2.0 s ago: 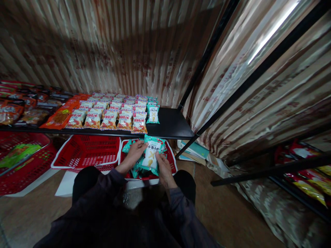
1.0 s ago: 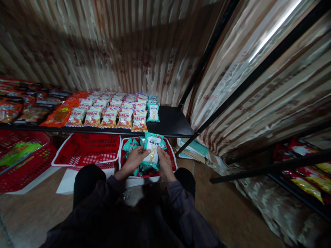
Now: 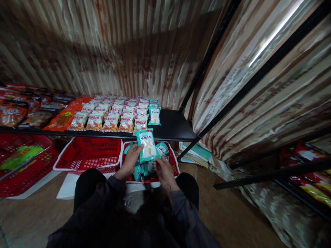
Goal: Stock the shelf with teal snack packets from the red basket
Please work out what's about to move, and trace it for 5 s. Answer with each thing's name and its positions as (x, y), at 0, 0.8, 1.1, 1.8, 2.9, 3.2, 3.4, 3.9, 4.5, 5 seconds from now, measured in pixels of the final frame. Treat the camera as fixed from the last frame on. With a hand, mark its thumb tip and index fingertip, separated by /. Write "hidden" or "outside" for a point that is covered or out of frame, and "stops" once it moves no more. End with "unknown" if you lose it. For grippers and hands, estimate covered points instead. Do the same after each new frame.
teal snack packet: (146, 145) (146, 145) (150, 154) (144, 147) (153, 146) (158, 145) (161, 141) (162, 126) (158, 121) (158, 121)
left hand: (145, 145)/(144, 146) (144, 147)/(143, 147) (147, 157)/(145, 152) (139, 150)/(139, 148) (150, 146)/(148, 148) unknown
right hand: (155, 157)/(157, 157) (157, 153)/(156, 152) (161, 142)/(160, 140) (158, 142)/(157, 141) (158, 156)/(159, 150) (164, 153)/(164, 150) (163, 150)/(164, 146) (164, 133)/(165, 129) (162, 127)/(162, 124) (162, 126)/(162, 124)

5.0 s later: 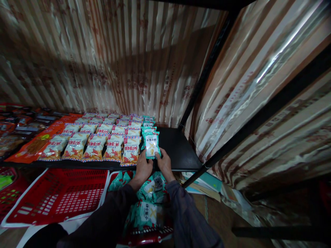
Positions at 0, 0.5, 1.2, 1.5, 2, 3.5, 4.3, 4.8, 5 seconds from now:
right hand: (156, 152)/(156, 148) (155, 154)/(156, 148) (154, 143)/(158, 138) (154, 141)/(155, 137) (153, 141)/(155, 137) (153, 139)/(156, 136) (152, 140)/(152, 138) stops

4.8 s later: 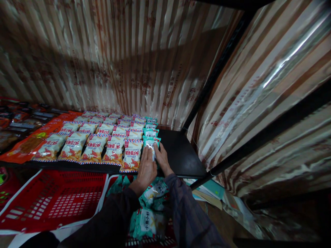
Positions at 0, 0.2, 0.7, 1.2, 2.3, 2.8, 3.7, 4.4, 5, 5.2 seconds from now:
teal snack packet: hidden hidden hidden hidden hidden hidden (132, 216) (126, 196) (127, 205) (124, 212)
left hand: (151, 162)/(151, 148) (151, 164)/(151, 151) (141, 166)/(137, 153) (138, 161)/(134, 149) (138, 159)/(134, 148) (138, 160)/(135, 147) (135, 162)/(133, 150) (126, 212)/(127, 197) (121, 207)/(121, 201) (117, 197)/(120, 195)
right hand: (155, 143)/(154, 143) (155, 144)/(156, 141) (154, 147)/(161, 142) (154, 147)/(160, 142) (152, 148)/(158, 142) (152, 149)/(157, 143) (157, 157)/(161, 149) (129, 213)/(131, 193) (132, 215)/(136, 200) (131, 223)/(136, 205)

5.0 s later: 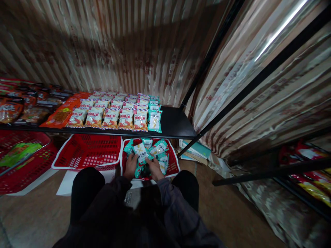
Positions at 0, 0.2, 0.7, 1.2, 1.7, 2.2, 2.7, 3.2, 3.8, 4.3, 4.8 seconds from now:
teal snack packet: (142, 153) (140, 154) (144, 153) (144, 157) (147, 160) (146, 166) (143, 159) (137, 148) (139, 147) (140, 149) (140, 150)
left hand: (137, 155)/(136, 153) (134, 149)/(136, 149) (135, 152)/(136, 149) (135, 151)/(136, 151) (139, 161)/(137, 160) (146, 162)/(148, 158) (142, 158)/(143, 155) (136, 147)/(137, 145) (138, 144)/(138, 143) (137, 140)/(136, 141) (133, 139)/(133, 141)
right hand: (145, 158)/(147, 152) (146, 159)/(147, 153) (155, 151)/(154, 151) (154, 147)/(155, 154) (153, 144)/(153, 149) (146, 148)/(147, 151) (151, 145)/(151, 148) (147, 155)/(147, 157) (144, 157)/(148, 156) (146, 158)/(150, 155) (146, 160)/(152, 163)

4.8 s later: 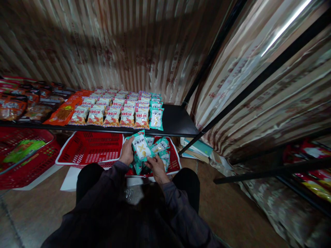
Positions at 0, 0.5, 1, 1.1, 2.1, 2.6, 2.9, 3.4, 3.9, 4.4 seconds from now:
right hand: (147, 157)/(153, 160) (149, 156)/(152, 156) (149, 156)/(153, 155) (149, 157)/(152, 155) (150, 163)/(144, 163) (155, 158)/(153, 154) (155, 153)/(157, 152) (156, 156)/(158, 159) (156, 154)/(156, 155) (158, 152)/(157, 154)

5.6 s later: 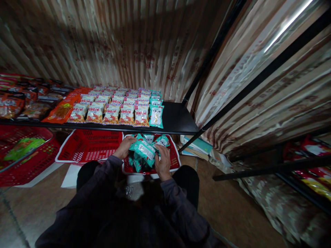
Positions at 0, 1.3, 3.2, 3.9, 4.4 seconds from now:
teal snack packet: (144, 149) (147, 147) (162, 141) (174, 121) (175, 108)
left hand: (139, 141)/(136, 140) (140, 137)/(137, 139) (158, 150)/(154, 145) (170, 128)/(168, 125) (172, 115)/(170, 111)
right hand: (158, 155)/(155, 146) (149, 155)/(150, 148) (167, 145)/(162, 145) (179, 125)/(174, 125) (179, 109)/(177, 110)

